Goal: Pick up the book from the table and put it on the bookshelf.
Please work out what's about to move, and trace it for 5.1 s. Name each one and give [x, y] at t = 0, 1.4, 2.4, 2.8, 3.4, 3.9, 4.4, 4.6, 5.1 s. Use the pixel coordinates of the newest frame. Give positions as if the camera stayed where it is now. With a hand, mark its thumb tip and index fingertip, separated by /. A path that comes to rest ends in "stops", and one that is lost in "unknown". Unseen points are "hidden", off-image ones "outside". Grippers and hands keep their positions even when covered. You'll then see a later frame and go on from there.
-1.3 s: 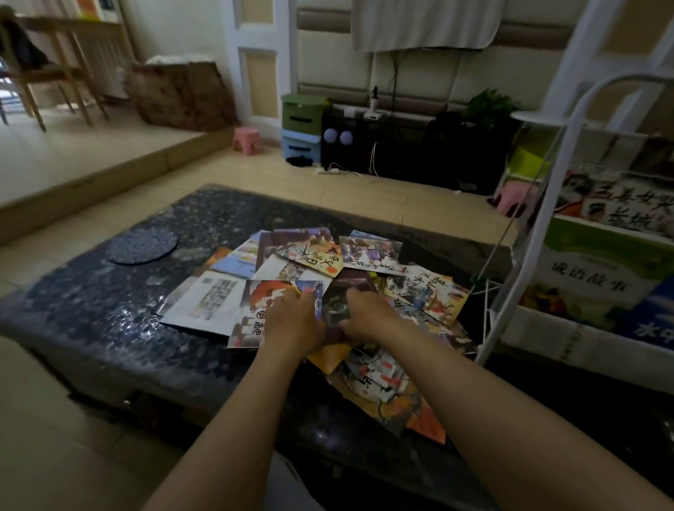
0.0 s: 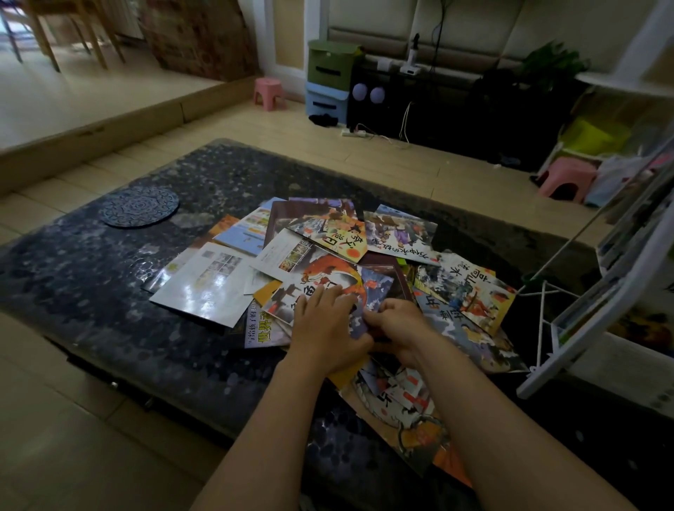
picture book with orange carp: [329, 292] [395, 272] [559, 217] outside outside [655, 211] stops
left hand: [367, 332]/[357, 297] [355, 284]/[354, 267] [587, 212]/[600, 180] outside outside outside outside outside outside
right hand: [362, 312]/[371, 317] [430, 309]/[436, 314] outside outside outside outside outside outside outside

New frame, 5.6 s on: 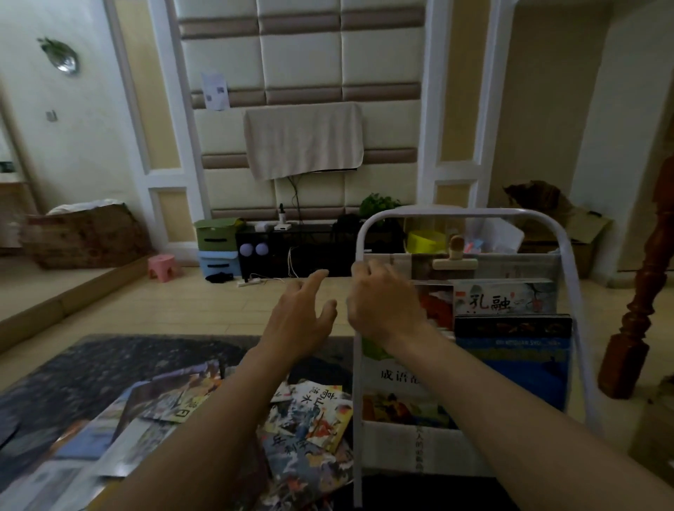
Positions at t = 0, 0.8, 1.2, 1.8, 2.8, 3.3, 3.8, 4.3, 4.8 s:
orange Kuafu sun picture book: [181, 400] [181, 400] [181, 400] [181, 400] [194, 417] [211, 448] [259, 474] [268, 478] [312, 353]
left hand: [335, 302]/[324, 268] [207, 457]/[198, 429] [218, 455]/[212, 442] [218, 432]/[215, 416] [231, 438]/[234, 431] [258, 443]/[260, 439] [254, 451]/[253, 402] [262, 450]/[253, 409] [295, 321]/[295, 274]
right hand: [352, 286]/[354, 273] [236, 443]/[248, 416] [228, 465]/[245, 428] [226, 467]/[243, 431] [237, 461]/[236, 451] [259, 439]/[266, 431] [292, 421]/[281, 419] [292, 447]/[280, 418] [351, 320]/[334, 293]

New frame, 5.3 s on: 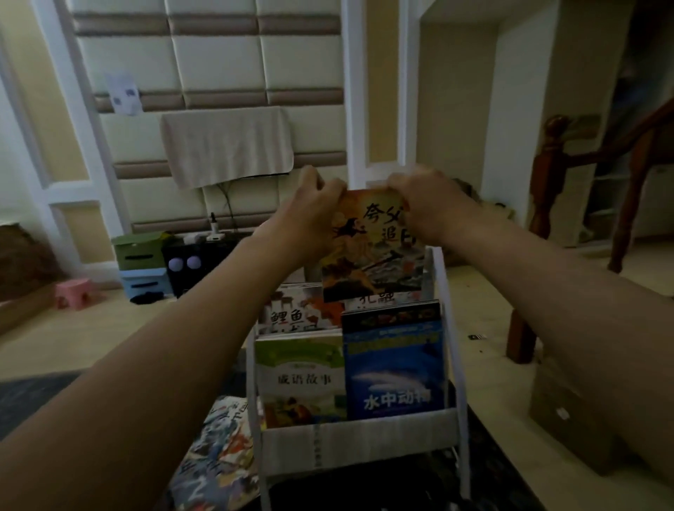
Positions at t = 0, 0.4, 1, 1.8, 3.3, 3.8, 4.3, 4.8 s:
orange Kuafu sun picture book: [372, 244] [383, 277] [375, 297] [370, 299] hidden hidden hidden [395, 291]
yellow Three Monks book with white back: outside outside outside outside outside outside outside [38, 372]
left hand: [343, 235]/[341, 198] [343, 274]/[355, 237] [350, 293]/[350, 276] [351, 292]/[350, 287] [58, 501]/[55, 469] outside/[50, 503] [33, 491]/[38, 472] [35, 388]/[48, 376]
right hand: [406, 209]/[391, 196] [421, 249]/[402, 233] [414, 277]/[402, 269] [406, 284]/[398, 273] [111, 457]/[112, 433] outside/[95, 506] outside/[99, 510] [112, 392]/[124, 402]

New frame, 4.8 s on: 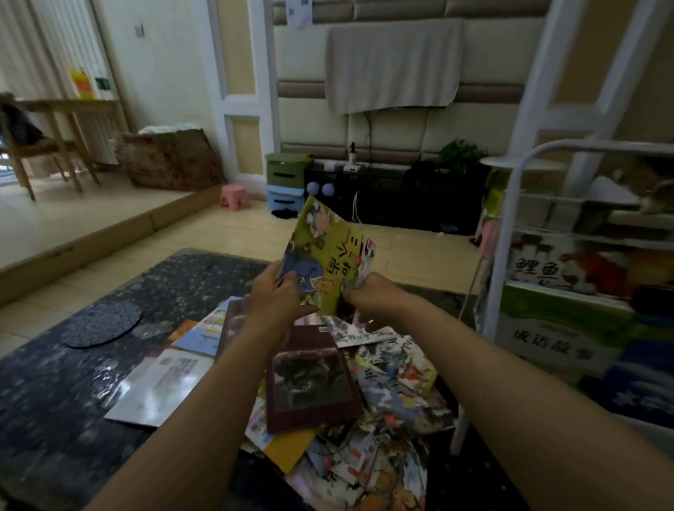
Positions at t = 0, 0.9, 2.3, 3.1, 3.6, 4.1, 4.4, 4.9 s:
yellow Three Monks book with white back: [326, 256] [665, 143] [564, 270] [555, 271] stops
left hand: [298, 269]/[304, 262] [552, 136]/[531, 100] [503, 247]/[506, 218] [504, 258]/[514, 233] [504, 258]/[512, 233] [505, 231]/[490, 192] [383, 271]/[366, 253] [331, 358]/[326, 339]
right hand: [349, 292]/[355, 304] outside [626, 249]/[607, 241] [619, 248]/[601, 239] [622, 247]/[604, 236] [573, 248]/[565, 235] [451, 281]/[445, 272] [372, 356]/[368, 347]

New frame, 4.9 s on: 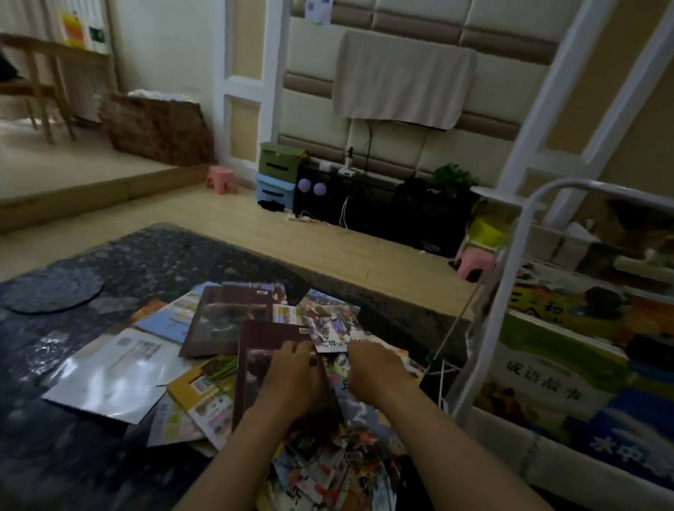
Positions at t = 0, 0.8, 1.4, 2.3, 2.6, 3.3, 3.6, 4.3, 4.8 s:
Fang Zhongyong picture book with robed figures: [335, 327] [333, 327] [337, 315] [327, 330] [332, 333] [616, 267] outside outside outside
left hand: [313, 363]/[310, 342] [306, 361]/[307, 348] [300, 351]/[302, 344] [300, 338]/[284, 288] [305, 330]/[290, 276] [545, 246]/[576, 160] outside [632, 311]/[659, 257] [628, 328]/[633, 290]
right hand: [357, 367]/[353, 357] [324, 352]/[320, 338] [340, 320]/[337, 326] [361, 319]/[349, 296] [360, 317]/[342, 285] outside/[649, 174] outside outside outside

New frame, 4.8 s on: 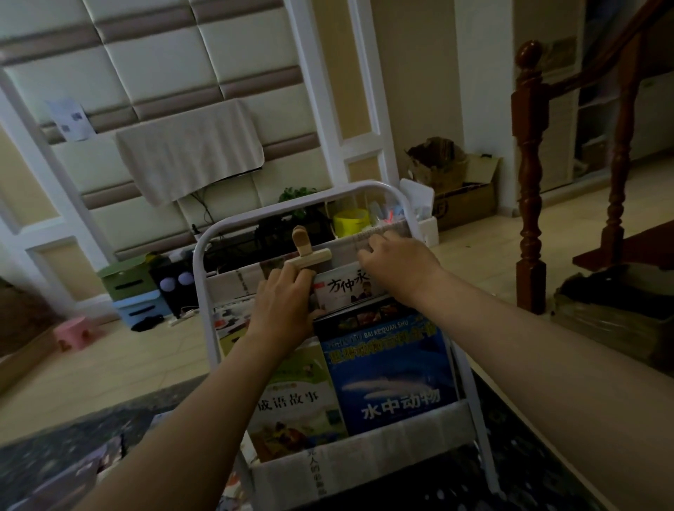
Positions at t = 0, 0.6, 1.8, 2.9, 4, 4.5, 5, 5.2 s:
Fang Zhongyong picture book with robed figures: [351, 289] [353, 289] [396, 257] stops
maroon reptile encyclopedia: hidden hidden outside outside outside [103, 462] [378, 367] [388, 374]
left hand: [325, 309]/[313, 277] [317, 308]/[312, 275] outside outside outside [178, 377]/[121, 324] [329, 329]/[313, 288] [328, 343]/[314, 312]
right hand: [385, 257]/[372, 249] [385, 264]/[370, 256] outside outside [115, 428]/[126, 418] [253, 286]/[232, 253] [423, 271]/[416, 252] [422, 289]/[411, 274]

